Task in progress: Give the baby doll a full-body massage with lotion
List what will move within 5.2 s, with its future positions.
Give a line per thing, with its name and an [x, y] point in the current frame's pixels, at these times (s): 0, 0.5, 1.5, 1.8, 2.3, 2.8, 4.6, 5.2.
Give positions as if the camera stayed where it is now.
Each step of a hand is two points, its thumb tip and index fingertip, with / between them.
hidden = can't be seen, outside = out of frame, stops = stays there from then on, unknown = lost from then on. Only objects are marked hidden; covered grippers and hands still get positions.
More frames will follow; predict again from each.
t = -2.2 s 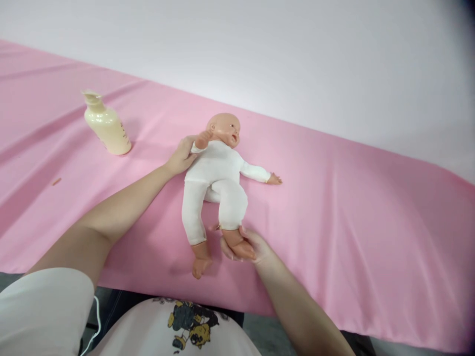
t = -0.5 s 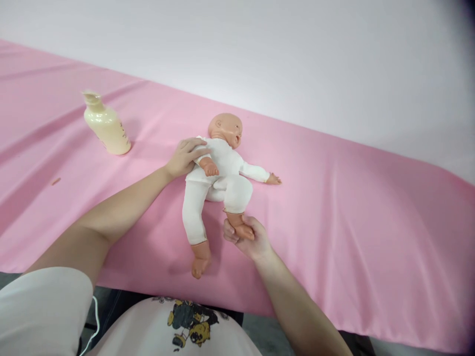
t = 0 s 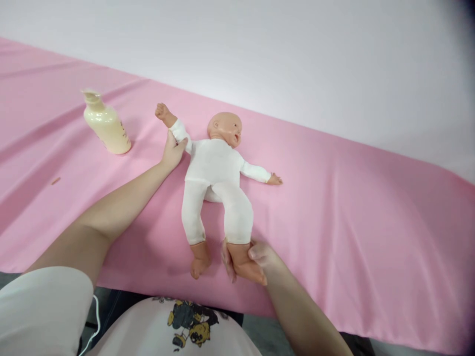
left hand: [185, 139]/[181, 128] [174, 131]/[176, 125] [202, 157]/[208, 143] [186, 136]/[186, 130] [177, 128]/[178, 129] [193, 145]/[196, 133] [197, 148]/[196, 134] [201, 158]/[212, 151]
right hand: [250, 254]/[227, 260] [251, 260]/[225, 261] [252, 220]/[229, 227] [256, 251]/[227, 244] [270, 262]/[240, 248] [260, 234]/[233, 226] unknown

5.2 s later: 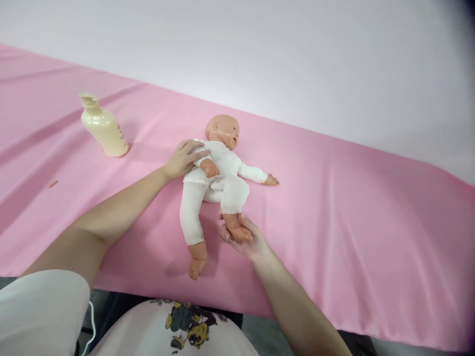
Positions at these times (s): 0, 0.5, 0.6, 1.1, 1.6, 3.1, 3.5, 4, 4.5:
left hand: [199, 159]/[209, 153] [187, 142]/[185, 136] [183, 139]/[181, 134] [183, 139]/[182, 134] [200, 162]/[209, 153] [187, 143]/[188, 132] [199, 159]/[207, 150] [196, 153]/[198, 139] [177, 132]/[177, 132]
right hand: [239, 214]/[221, 220] [244, 248]/[210, 240] [245, 254]/[209, 242] [258, 229]/[226, 227] [242, 209]/[228, 212] [263, 250]/[229, 247] [244, 212]/[227, 215] [251, 219]/[228, 225] [244, 267]/[219, 262]

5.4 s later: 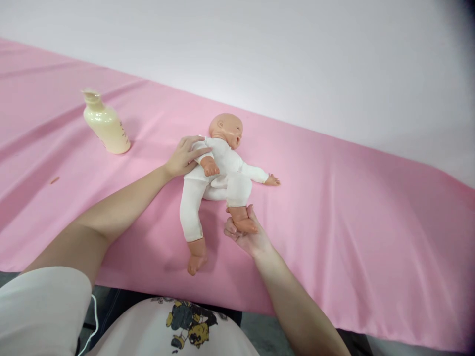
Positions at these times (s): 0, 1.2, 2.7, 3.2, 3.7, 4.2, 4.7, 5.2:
left hand: [200, 160]/[211, 152] [174, 129]/[174, 126] [167, 125]/[170, 127] [185, 138]/[182, 124] [199, 156]/[208, 144] [201, 157]/[207, 146] [175, 131]/[173, 127] [197, 148]/[198, 137]
right hand: [246, 201]/[228, 213] [250, 223]/[229, 218] unknown

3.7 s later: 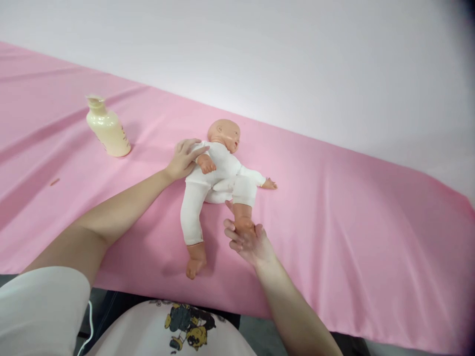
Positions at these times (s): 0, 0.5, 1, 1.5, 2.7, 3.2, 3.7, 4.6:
left hand: [198, 160]/[207, 149] [200, 161]/[206, 150] [176, 135]/[173, 131] [196, 152]/[197, 142] [179, 136]/[159, 120] [174, 145]/[150, 128] [181, 175]/[177, 153] [189, 207]/[202, 193]
right hand: [260, 225]/[231, 210] [257, 250]/[226, 236] [274, 307]/[233, 277] [268, 232]/[227, 231] [239, 205]/[221, 215] [241, 200]/[236, 196] [254, 200]/[247, 192] [262, 171]/[254, 169]

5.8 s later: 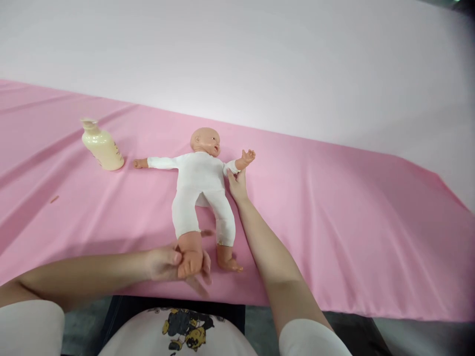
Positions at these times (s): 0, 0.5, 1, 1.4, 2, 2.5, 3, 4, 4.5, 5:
left hand: [181, 256]/[212, 237] [192, 221]/[194, 229] [198, 258]/[205, 250] [191, 233]/[199, 233] [184, 203]/[193, 211] [189, 222]/[200, 226] [188, 265]/[193, 273] [187, 213]/[202, 224] [189, 242]/[199, 247] [185, 270]/[190, 262]
right hand: [227, 169]/[243, 152] [226, 171]/[237, 156] [233, 169]/[243, 154] [224, 178]/[223, 165] [220, 183]/[215, 173] [232, 171]/[237, 160] [234, 169]/[254, 156] [223, 178]/[218, 168] [232, 170]/[235, 162] [228, 171]/[254, 156]

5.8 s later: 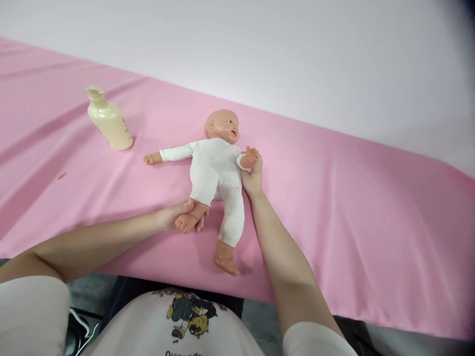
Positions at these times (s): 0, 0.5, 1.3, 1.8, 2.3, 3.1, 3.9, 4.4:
right hand: [239, 163]/[243, 152] [241, 168]/[232, 158] [247, 160]/[252, 156] [242, 163]/[245, 155] [238, 167]/[230, 161] [241, 162]/[243, 156] [239, 164]/[236, 159] [234, 165]/[232, 161]

